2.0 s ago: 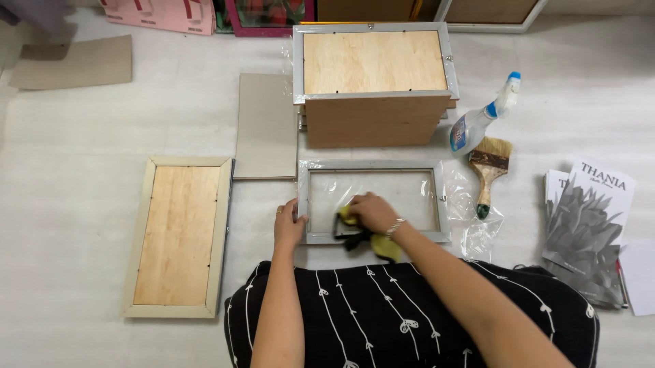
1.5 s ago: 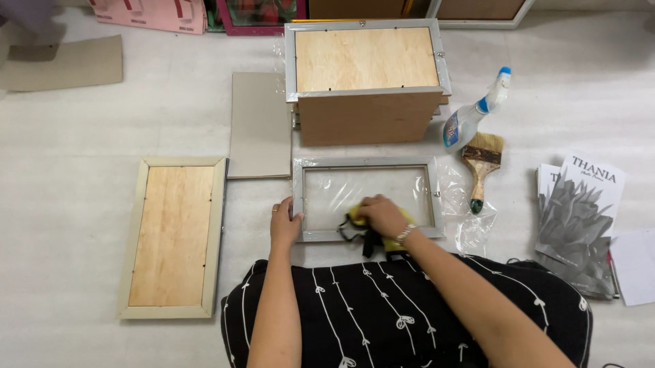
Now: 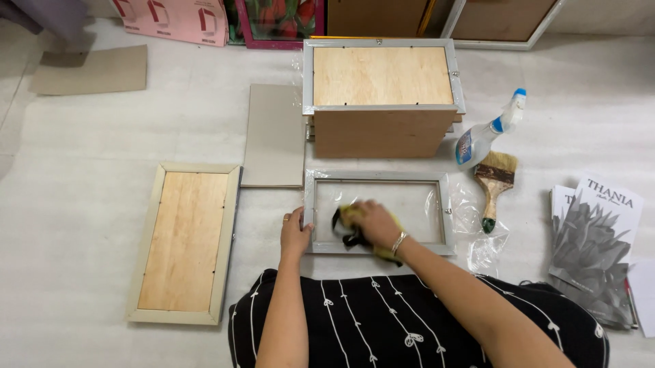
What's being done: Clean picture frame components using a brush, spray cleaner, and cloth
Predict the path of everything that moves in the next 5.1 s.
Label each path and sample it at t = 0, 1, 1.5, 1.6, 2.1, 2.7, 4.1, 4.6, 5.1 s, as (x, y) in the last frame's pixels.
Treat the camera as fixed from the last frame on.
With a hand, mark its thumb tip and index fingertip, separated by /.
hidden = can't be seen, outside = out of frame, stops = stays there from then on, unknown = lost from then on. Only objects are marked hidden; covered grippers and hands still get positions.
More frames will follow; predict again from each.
yellow cloth with black trim: (360, 227) (353, 208) (350, 204) (352, 208) (347, 205) (373, 204) (411, 243) (414, 227) (405, 216)
right hand: (355, 220)/(349, 218) (348, 196)/(338, 193) (342, 189)/(335, 187) (341, 195)/(334, 192) (334, 191)/(327, 187) (365, 191)/(358, 188) (416, 229)/(402, 219) (431, 210)/(432, 198) (425, 193)/(431, 187)

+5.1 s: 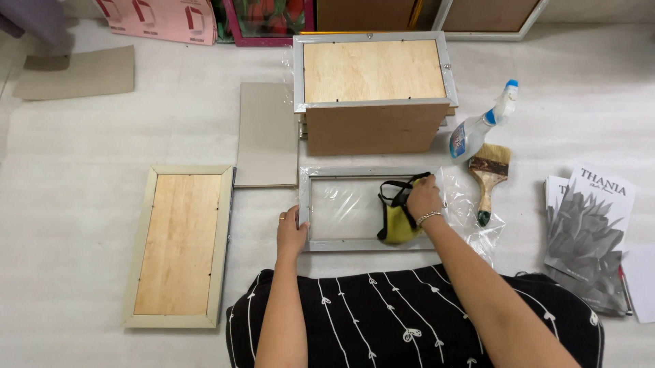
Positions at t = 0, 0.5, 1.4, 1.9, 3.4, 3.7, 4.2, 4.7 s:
yellow cloth with black trim: (400, 213) (329, 222) (330, 232) (444, 232) (331, 204) (408, 210) (340, 217) (412, 209)
right hand: (420, 190)/(426, 182) (312, 211)/(314, 191) (324, 227)/(322, 226) (436, 218)/(431, 226) (335, 195)/(327, 183) (414, 202)/(404, 191) (323, 217)/(315, 206) (412, 204)/(409, 186)

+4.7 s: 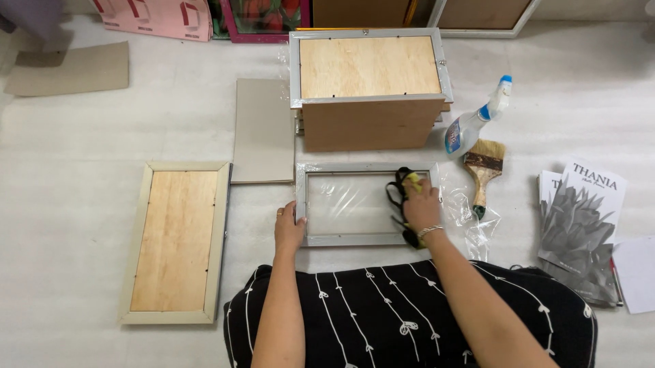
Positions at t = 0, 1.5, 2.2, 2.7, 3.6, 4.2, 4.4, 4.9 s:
yellow cloth with black trim: (409, 204) (325, 225) (347, 218) (376, 200) (413, 211) (419, 215) (398, 188) (375, 197)
left hand: (305, 220)/(296, 205) (305, 211)/(302, 197) (353, 235)/(356, 215) (384, 206)/(388, 197) (416, 217)/(421, 209) (422, 219)/(428, 214) (406, 188)/(416, 178) (374, 206)/(383, 197)
right hand: (409, 200)/(406, 182) (325, 223)/(318, 195) (418, 223)/(411, 212) (433, 209)/(427, 202) (462, 191)/(454, 184) (464, 192)/(457, 183) (462, 193)/(456, 184) (453, 194)/(444, 187)

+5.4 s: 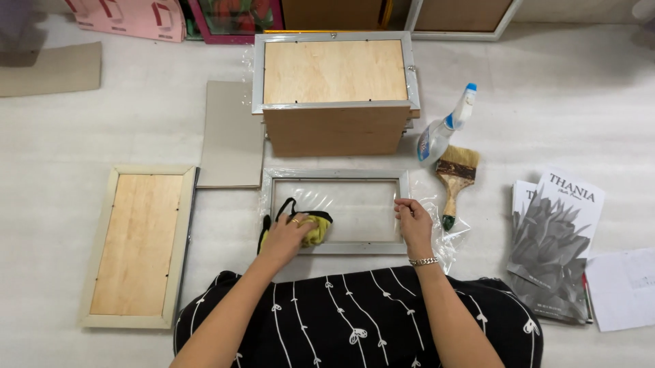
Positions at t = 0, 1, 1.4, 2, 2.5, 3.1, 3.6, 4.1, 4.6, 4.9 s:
yellow cloth with black trim: (302, 228) (280, 206) (291, 222) (349, 221) (355, 228) (366, 214) (296, 209) (356, 218) (314, 225) (359, 226)
left hand: (300, 234)/(312, 228) (284, 198)/(283, 191) (299, 224)/(303, 214) (351, 227)/(357, 221) (359, 236)/(366, 232) (378, 219)/(384, 213) (308, 208)/(307, 196) (367, 222)/(371, 219) (318, 229)/(331, 223) (384, 228)/(389, 226)

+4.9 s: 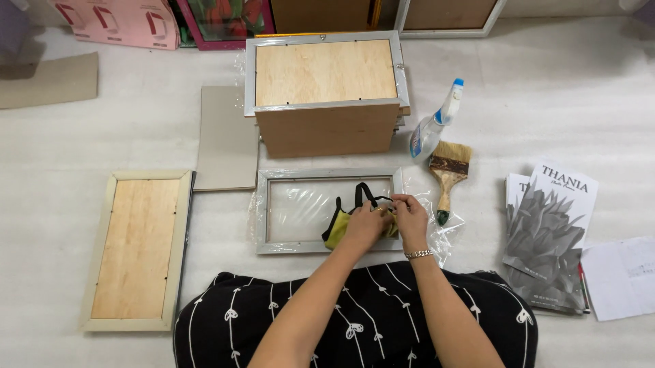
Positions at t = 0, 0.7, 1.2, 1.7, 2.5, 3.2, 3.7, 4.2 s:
yellow cloth with black trim: (356, 222) (325, 215) (308, 205) (348, 207) (361, 200) (286, 212) (368, 219) (285, 232)
left hand: (381, 223)/(386, 221) (334, 219)/(348, 212) (316, 210)/(319, 194) (358, 202)/(355, 192) (372, 198)/(377, 186) (293, 214)/(287, 196) (378, 221)/(383, 213) (293, 227)/(297, 209)

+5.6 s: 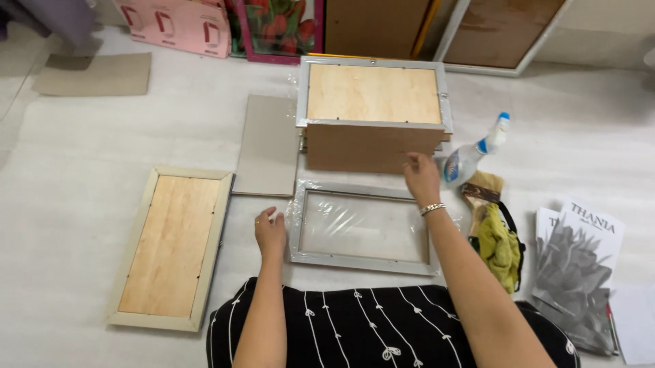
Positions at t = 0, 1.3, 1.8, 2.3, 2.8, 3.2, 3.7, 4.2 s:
THANIA tulip-print paper insert: (578, 258) (544, 186) (581, 185) (371, 280) (370, 224) (360, 215) stops
left hand: (282, 216)/(276, 210) (393, 244)/(393, 224) (388, 243)/(388, 225) (303, 211)/(301, 204) (321, 232)/(295, 203) (319, 225)/(312, 203) (320, 228)/(313, 208) (312, 225)/(287, 206)
right hand: (405, 166)/(408, 156) (494, 211)/(517, 194) (561, 209)/(561, 203) (415, 259)/(393, 250) (408, 198)/(402, 188) (387, 227)/(390, 203) (404, 205)/(411, 189) (439, 220)/(446, 219)

